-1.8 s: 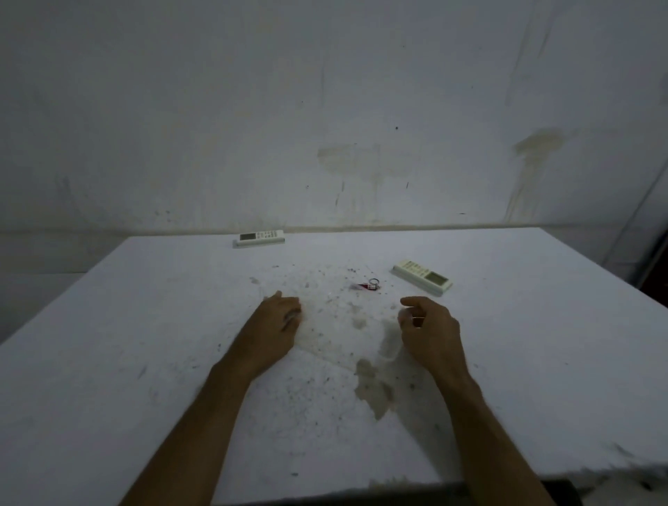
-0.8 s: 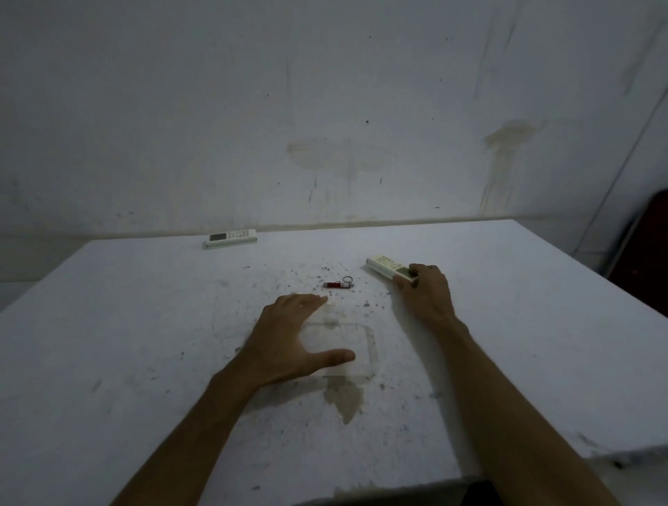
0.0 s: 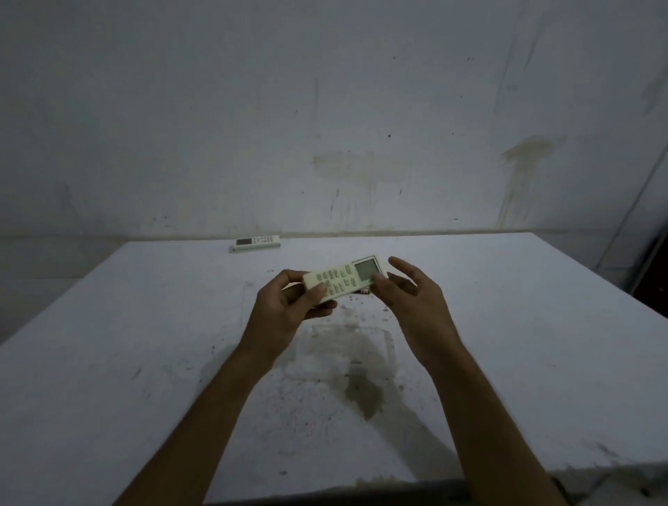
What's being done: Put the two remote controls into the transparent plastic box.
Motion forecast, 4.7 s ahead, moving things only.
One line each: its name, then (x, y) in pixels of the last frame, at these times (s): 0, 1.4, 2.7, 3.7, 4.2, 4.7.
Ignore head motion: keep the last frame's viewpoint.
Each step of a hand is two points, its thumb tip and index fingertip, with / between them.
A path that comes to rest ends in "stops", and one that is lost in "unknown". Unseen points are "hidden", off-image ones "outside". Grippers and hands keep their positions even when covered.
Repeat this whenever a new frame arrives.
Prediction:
cream remote control: (343, 279) (347, 357) (362, 356) stops
white remote control: (256, 243) (256, 243) (258, 239) (313, 276) (347, 327) (348, 333)
left hand: (323, 286)/(316, 286) (328, 378)/(310, 308) (266, 260)/(255, 246) (318, 280)/(309, 265) (357, 337)/(344, 308) (346, 335)/(346, 311)
right hand: (376, 277)/(387, 259) (349, 345)/(352, 335) (290, 284)/(302, 266) (347, 275)/(338, 265) (389, 287)/(378, 291) (380, 301)/(369, 308)

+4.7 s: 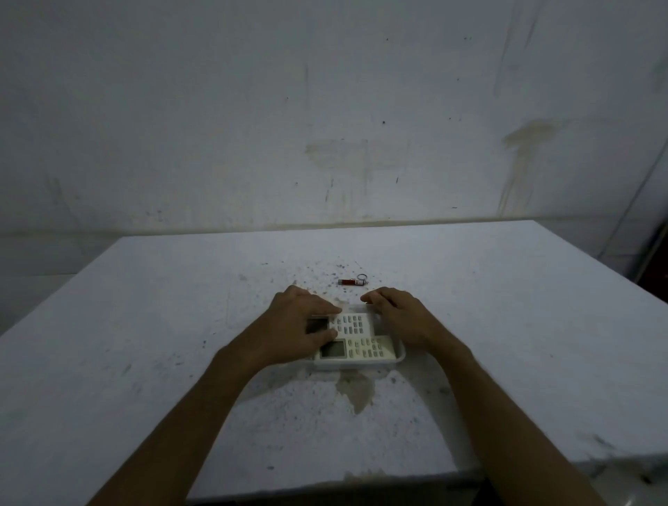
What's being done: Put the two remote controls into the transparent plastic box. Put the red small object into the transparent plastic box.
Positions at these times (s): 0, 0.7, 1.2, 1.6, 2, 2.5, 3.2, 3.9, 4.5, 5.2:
small red keychain: (352, 282) (352, 282) (352, 282) (352, 282) (352, 282) (352, 278) (361, 257) (358, 249) (308, 324) (310, 348)
left hand: (337, 328)/(338, 304) (314, 334)/(309, 329) (317, 342)/(316, 330) (322, 340)/(320, 317) (333, 279)/(332, 277) (349, 279)/(348, 275) (360, 259)/(363, 261) (356, 261)/(349, 247) (314, 325)/(308, 319) (308, 341)/(312, 333)
right hand: (373, 293)/(363, 301) (375, 292)/(362, 303) (382, 284)/(365, 305) (381, 285)/(366, 302) (383, 266)/(377, 274) (375, 282)/(361, 274) (369, 248)/(367, 253) (369, 253)/(364, 244) (354, 286)/(346, 298) (352, 288)/(342, 305)

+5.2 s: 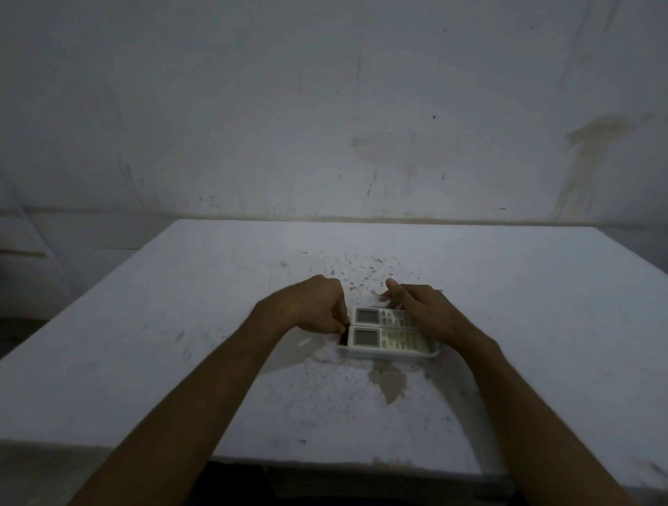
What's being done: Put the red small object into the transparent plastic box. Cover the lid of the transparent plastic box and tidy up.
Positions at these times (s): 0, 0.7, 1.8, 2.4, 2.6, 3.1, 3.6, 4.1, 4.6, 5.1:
transparent plastic lid: hidden hidden (376, 264) (378, 271) (382, 300) (382, 323) stops
left hand: (343, 328)/(347, 321) (317, 288)/(275, 278) (356, 257)/(381, 275) (322, 261)/(328, 254) (328, 290)/(332, 283) (369, 306)/(334, 255) (417, 361)/(412, 298) (418, 347)/(399, 287) (417, 352)/(397, 292) (417, 355)/(400, 293)
right hand: (391, 280)/(379, 297) (416, 265)/(388, 287) (416, 248)/(415, 225) (417, 271)/(430, 240) (442, 290)/(441, 271) (425, 294)/(420, 287) (427, 298)/(420, 296) (416, 295)/(421, 312) (431, 327)/(421, 331) (426, 297)/(424, 305)

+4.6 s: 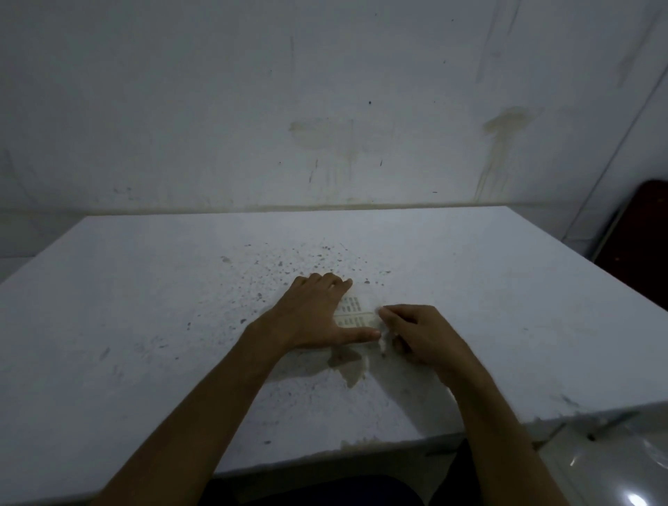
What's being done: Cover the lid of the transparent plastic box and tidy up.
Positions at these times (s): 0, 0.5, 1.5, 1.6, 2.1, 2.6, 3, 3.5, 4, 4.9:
transparent plastic box: (339, 321) (339, 321) (339, 321) (339, 321) (339, 321) (339, 321) (339, 321) (339, 321) (323, 324) (323, 327)
transparent plastic lid: (341, 312) (342, 311) (340, 311) (339, 310) (334, 310) (332, 313) (328, 311) (320, 312) stops
left hand: (374, 334)/(349, 278) (374, 336)/(352, 279) (373, 334)/(352, 280) (372, 335)/(352, 283) (353, 336)/(331, 279) (350, 335)/(327, 279) (327, 318)/(306, 277) (317, 318)/(303, 284) (296, 308)/(280, 283) (304, 312)/(284, 282)
right hand: (384, 308)/(375, 313) (378, 280)/(376, 288) (378, 277)/(377, 284) (365, 275)/(368, 285) (364, 277)/(364, 286) (371, 323)/(373, 317) (333, 296)/(342, 268) (330, 296)/(332, 276) (341, 301)/(360, 279) (339, 299)/(365, 281)

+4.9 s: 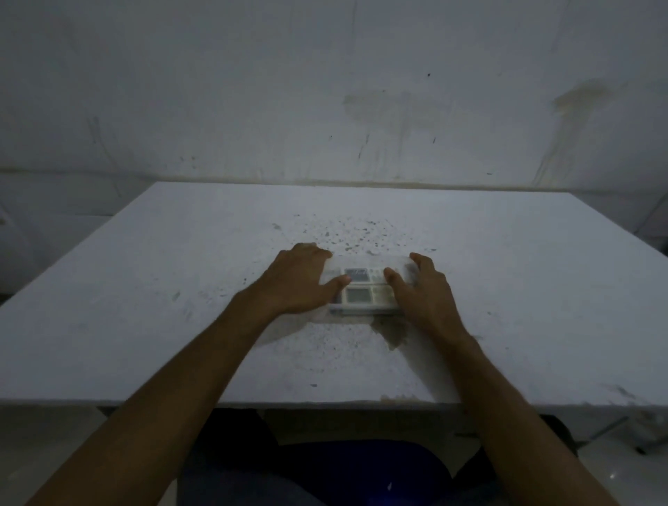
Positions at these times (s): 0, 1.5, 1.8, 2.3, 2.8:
cream remote control: (377, 296) (416, 242) (450, 237) (431, 240) (449, 200)
white remote control: (374, 275) (416, 209) (447, 213) (444, 212) (453, 174)
small red keychain: hidden (372, 232) (411, 236) hidden hidden
transparent plastic box: (367, 292) (412, 232) (444, 233) (434, 233) (449, 191)
transparent plastic lid: (367, 282) (413, 223) (446, 224) (436, 223) (450, 182)
left hand: (351, 275)/(332, 249) (404, 252)/(368, 193) (405, 249)/(382, 214) (389, 234)/(381, 218) (390, 215)/(379, 203)
right hand: (385, 267)/(411, 254) (440, 234)/(451, 221) (465, 226)/(479, 223) (406, 254)/(430, 226) (434, 201)/(448, 200)

